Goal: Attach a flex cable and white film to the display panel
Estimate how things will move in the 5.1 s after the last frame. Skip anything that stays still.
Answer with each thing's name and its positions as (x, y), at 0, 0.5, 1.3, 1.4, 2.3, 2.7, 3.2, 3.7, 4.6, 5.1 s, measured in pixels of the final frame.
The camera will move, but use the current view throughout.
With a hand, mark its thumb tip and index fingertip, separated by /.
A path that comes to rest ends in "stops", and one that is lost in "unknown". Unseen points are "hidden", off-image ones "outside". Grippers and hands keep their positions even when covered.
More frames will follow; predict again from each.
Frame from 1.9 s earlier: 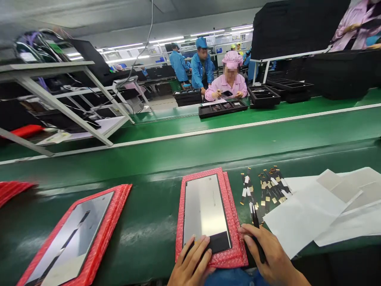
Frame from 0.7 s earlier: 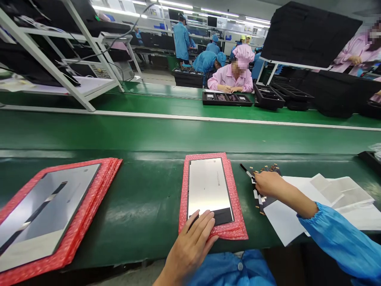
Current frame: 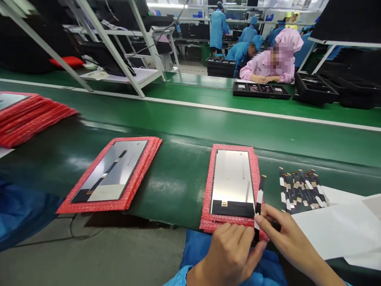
black tweezers: (275, 225) (276, 221) (257, 181) (253, 182) (238, 182) (238, 183) (238, 183) (238, 184) (281, 213) (317, 237)
black flex cable: (259, 207) (249, 210) (245, 178) (241, 178) (228, 179) (229, 178) (229, 178) (229, 180) (227, 183) (238, 187)
left hand: (257, 246)/(256, 241) (241, 245)/(246, 247) (224, 222)/(230, 205) (224, 223)/(228, 206) (222, 224)/(223, 209) (223, 223)/(228, 205) (223, 223)/(228, 206) (226, 232)/(227, 214) (220, 233)/(223, 213) (219, 228)/(223, 209)
right hand: (256, 219)/(265, 231) (252, 224)/(253, 230) (240, 188)/(244, 197) (236, 188)/(240, 198) (226, 191)/(227, 194) (226, 190)/(228, 196) stops

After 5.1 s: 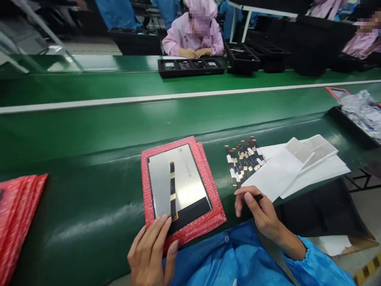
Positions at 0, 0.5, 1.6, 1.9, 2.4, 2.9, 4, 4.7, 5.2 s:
black tweezers: (257, 198) (326, 168) (311, 164) (303, 178) (326, 184) (271, 187) (273, 193) (305, 218) (269, 218)
white backing sheet: (272, 176) (272, 176) (272, 157) (275, 168) (272, 173) (271, 171) (270, 176) (266, 167) (266, 167)
small whitish film piece: hidden hidden hidden (255, 193) (248, 196) (248, 196) (244, 196) (249, 202) (221, 211)
left hand: (171, 244)/(168, 223) (218, 217)/(232, 206) (255, 184)/(265, 159) (239, 190)/(246, 180) (240, 201)/(247, 187) (247, 195)/(254, 181) (231, 192)/(251, 178) (225, 183)/(226, 173) (210, 219)/(206, 224)
right hand: (246, 195)/(236, 195) (326, 161)/(312, 159) (303, 170)/(305, 180) (296, 164)/(286, 178) (332, 177)/(315, 180) (263, 188)/(259, 186) (267, 195)/(267, 197) (289, 216)/(287, 217) (258, 216)/(255, 221)

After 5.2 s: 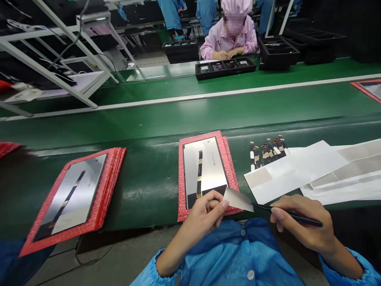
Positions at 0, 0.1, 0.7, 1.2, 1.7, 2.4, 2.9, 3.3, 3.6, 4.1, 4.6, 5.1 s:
black tweezers: (289, 215) (285, 212) (254, 195) (251, 194) (250, 195) (248, 192) stops
small whitish film piece: (239, 199) (236, 199) (215, 193) stops
left hand: (228, 203)/(224, 208) (225, 203)/(222, 207) (204, 202)/(204, 210) (204, 201)/(203, 209) (204, 201)/(203, 209) (204, 200)/(203, 208) (204, 200)/(203, 208) (204, 200)/(202, 209) (204, 199)/(203, 208) stops
right hand: (276, 211)/(272, 215) (273, 208)/(270, 212) (243, 194)/(244, 200) (241, 192)/(241, 199) (241, 194)/(240, 199) (240, 191)/(238, 195) stops

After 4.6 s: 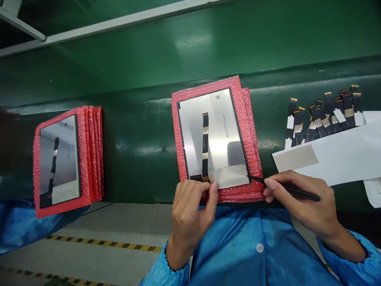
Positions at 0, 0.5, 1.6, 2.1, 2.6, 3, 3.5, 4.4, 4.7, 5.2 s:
black tweezers: (283, 188) (284, 188) (283, 187) (284, 187) (284, 188) (283, 188) (283, 188) (296, 183) (297, 184) (295, 177)
left hand: (216, 188)/(213, 194) (215, 186)/(215, 193) (214, 188)/(218, 185) (216, 186)/(211, 189) (216, 185)/(210, 187) (208, 188)/(203, 181) (240, 200)/(243, 185) (247, 197)/(247, 175) (248, 189)/(247, 168) (241, 195)/(244, 172)
right hand: (269, 184)/(267, 187) (269, 184)/(266, 188) (269, 184)/(266, 187) (268, 184)/(266, 188) (268, 185)/(266, 187) (269, 185)/(266, 187) (268, 185)/(265, 188) (282, 181)/(281, 173) (283, 182)/(282, 174) (276, 187)/(269, 168)

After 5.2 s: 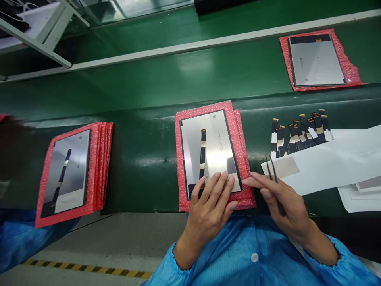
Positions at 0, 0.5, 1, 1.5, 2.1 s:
black tweezers: (274, 183) (255, 187) (249, 187) (258, 194) (257, 200)
left hand: (233, 202)/(235, 180) (219, 202)/(220, 181) (213, 197)/(212, 180) (215, 214)/(213, 195) (190, 203)/(190, 190)
right hand: (262, 193)/(253, 175) (247, 195)/(232, 186) (243, 198)/(224, 187) (251, 207)/(232, 200) (249, 209)/(231, 204)

